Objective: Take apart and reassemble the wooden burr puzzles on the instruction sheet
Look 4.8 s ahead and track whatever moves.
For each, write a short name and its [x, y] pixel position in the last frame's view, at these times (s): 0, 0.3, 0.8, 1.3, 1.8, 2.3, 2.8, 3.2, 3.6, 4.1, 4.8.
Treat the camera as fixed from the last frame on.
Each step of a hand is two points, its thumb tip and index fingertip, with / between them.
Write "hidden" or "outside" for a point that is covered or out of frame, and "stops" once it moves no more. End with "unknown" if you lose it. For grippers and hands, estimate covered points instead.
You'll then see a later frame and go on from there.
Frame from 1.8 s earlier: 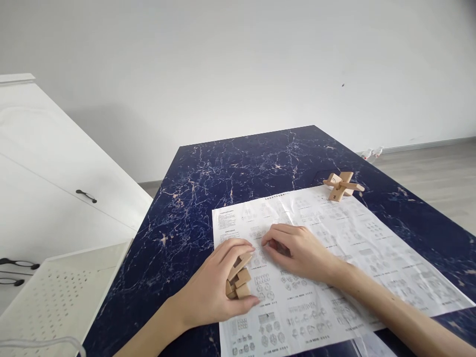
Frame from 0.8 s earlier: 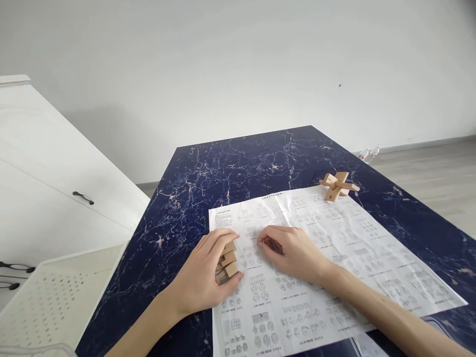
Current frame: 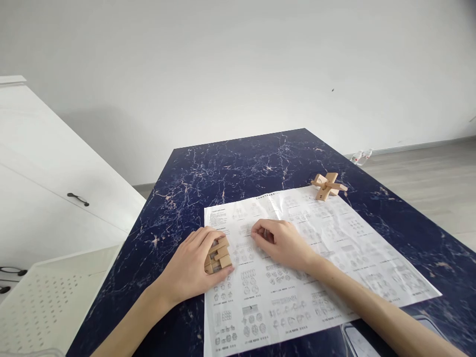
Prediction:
notched wooden piece marked 2: [219, 243] [220, 240] [216, 238] [236, 244] [247, 242] [240, 244] [232, 248] [232, 241] [222, 238] [210, 229] [212, 228]
notched wooden piece marked 1: [219, 253] [219, 249] [216, 246] [237, 253] [248, 252] [243, 256] stops
notched wooden piece marked 3: [221, 263] [218, 260] [215, 255] [236, 264] [251, 263] [249, 265] [249, 265] [249, 265] [249, 265] [249, 265] [246, 269]
left hand: [232, 267]/[227, 240] [233, 265]/[227, 238] [229, 259]/[224, 233] [252, 272]/[243, 240] [269, 280]/[253, 235] [235, 281]/[243, 243] [230, 269]/[237, 249] [227, 247]/[228, 241] [219, 230]/[223, 243] [203, 219]/[211, 236] [204, 219]/[215, 233]
right hand: [258, 236]/[256, 242] [257, 235]/[256, 243] [257, 234]/[256, 243] [257, 231]/[257, 238] [262, 231]/[261, 238] [259, 235]/[260, 244] [257, 238]/[260, 247] [261, 245]/[260, 253] [262, 248]/[260, 254] [260, 249]/[258, 256] [256, 271]/[249, 260]

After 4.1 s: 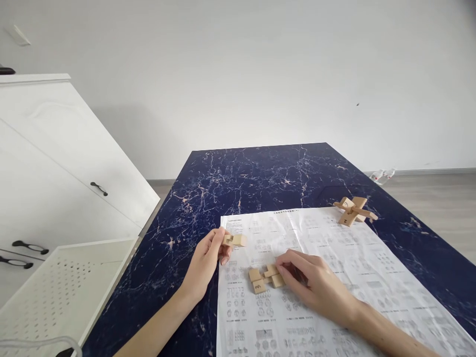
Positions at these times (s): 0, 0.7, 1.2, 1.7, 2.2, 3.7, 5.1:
notched wooden piece marked 2: [234, 240] [235, 239] [248, 249] stops
notched wooden piece marked 1: [263, 273] [263, 273] [263, 273] [262, 271] [264, 276] [267, 294] [269, 264]
notched wooden piece marked 3: [268, 284] [264, 286] [264, 288] [271, 293] [289, 246] [297, 284] [269, 271]
left hand: [226, 228]/[230, 245] [226, 227]/[234, 242] [240, 248]/[239, 251] [253, 270]/[252, 268] [254, 275]/[256, 270] [268, 288]/[275, 295] [275, 286]/[267, 248]
right hand: [281, 267]/[277, 274] [275, 289]/[268, 276] [274, 294]/[268, 287] [279, 297]/[280, 294] [295, 249]/[291, 256] [318, 285]/[298, 287] [282, 273]/[280, 272]

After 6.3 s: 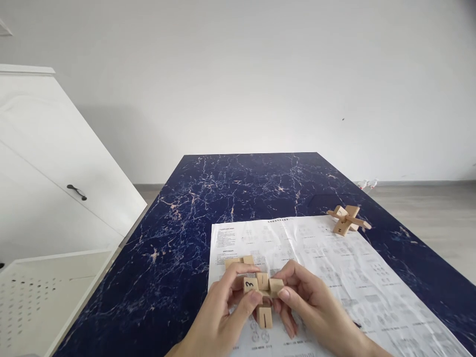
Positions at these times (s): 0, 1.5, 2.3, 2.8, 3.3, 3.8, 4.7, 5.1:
notched wooden piece marked 2: [239, 261] [239, 261] [239, 261] [239, 261] [239, 261] [259, 281] [271, 296] [274, 287]
notched wooden piece marked 1: [264, 301] [263, 315] [270, 318] [266, 310] [229, 261] [245, 276] stops
notched wooden piece marked 3: [263, 286] [261, 300] [268, 299] [265, 294] [228, 252] [246, 268] [241, 260] [242, 261]
left hand: [259, 290]/[264, 278] [262, 294]/[262, 294] [262, 283]/[265, 297] [286, 354]/[275, 290] [242, 270]/[240, 246] [260, 293]/[257, 262] [261, 290]/[247, 250] [262, 293]/[245, 249]
right hand: [278, 283]/[278, 294] [272, 288]/[274, 310] [273, 280]/[275, 306] [276, 279]/[275, 300] [273, 286]/[275, 298] [274, 286]/[263, 263] [269, 307]/[263, 284] [277, 302]/[265, 267]

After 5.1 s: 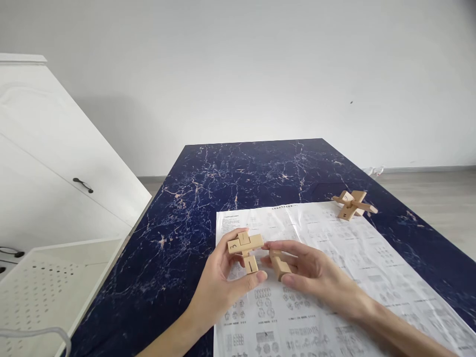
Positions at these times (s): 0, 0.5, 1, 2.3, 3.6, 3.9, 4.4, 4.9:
notched wooden piece marked 2: [279, 265] [284, 266] [284, 286] [283, 285] [282, 281] [282, 283] [283, 283] [283, 290]
notched wooden piece marked 1: [248, 255] [256, 266] [267, 281] [270, 289] [270, 290] stops
notched wooden piece marked 3: [245, 244] [253, 252] [265, 268] [270, 275] [266, 274] [267, 276] [265, 277] [268, 281]
left hand: [266, 273]/[249, 234] [273, 287]/[256, 240] [281, 305]/[273, 255] [282, 312]/[278, 262] [285, 318]/[273, 260] [285, 319]/[274, 263] [284, 316]/[269, 264] [286, 320]/[276, 266]
right hand: [281, 281]/[268, 250] [293, 289]/[265, 246] [292, 308]/[260, 260] [284, 307]/[263, 270] [285, 287]/[263, 269] [283, 293]/[263, 270] [287, 292]/[265, 274] [286, 302]/[263, 276]

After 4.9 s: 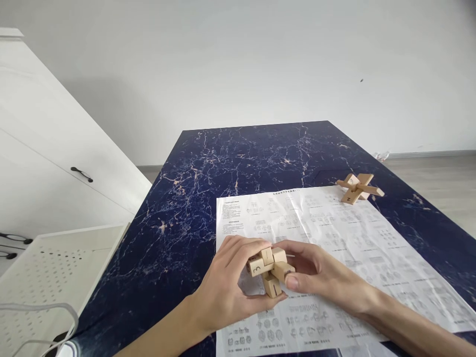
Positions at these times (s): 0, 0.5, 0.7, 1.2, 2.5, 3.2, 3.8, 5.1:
notched wooden piece marked 2: [282, 272] [282, 275] [281, 273] [274, 266] [289, 240] [342, 194] [336, 197] [336, 197]
notched wooden piece marked 1: [270, 275] [272, 279] [272, 277] [271, 277] [287, 242] [340, 195] [336, 198] [336, 198]
notched wooden piece marked 3: [267, 263] [270, 263] [270, 262] [265, 256] [285, 236] [339, 192] [335, 198] [335, 198]
left hand: [284, 299]/[275, 249] [286, 305]/[280, 250] [285, 303]/[280, 250] [287, 300]/[274, 245] [279, 284]/[265, 226] [266, 265]/[271, 250] [254, 274]/[266, 289] [247, 264]/[257, 276]
right hand: [284, 283]/[261, 259] [284, 292]/[262, 262] [283, 288]/[262, 263] [283, 256]/[264, 245] [299, 232]/[298, 270] [334, 199]/[334, 204] [291, 236]/[297, 250] [274, 260]/[281, 272]

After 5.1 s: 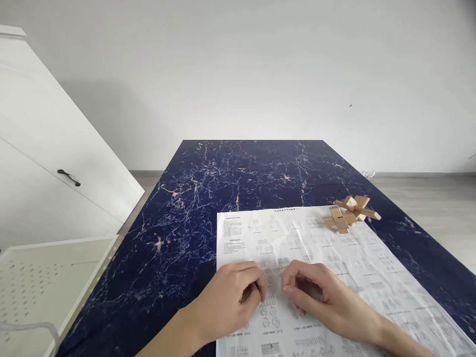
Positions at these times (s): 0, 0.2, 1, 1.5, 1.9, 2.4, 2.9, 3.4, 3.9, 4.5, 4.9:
right hand: [282, 286]/[290, 299] [280, 286]/[287, 300] [279, 282]/[284, 294] stops

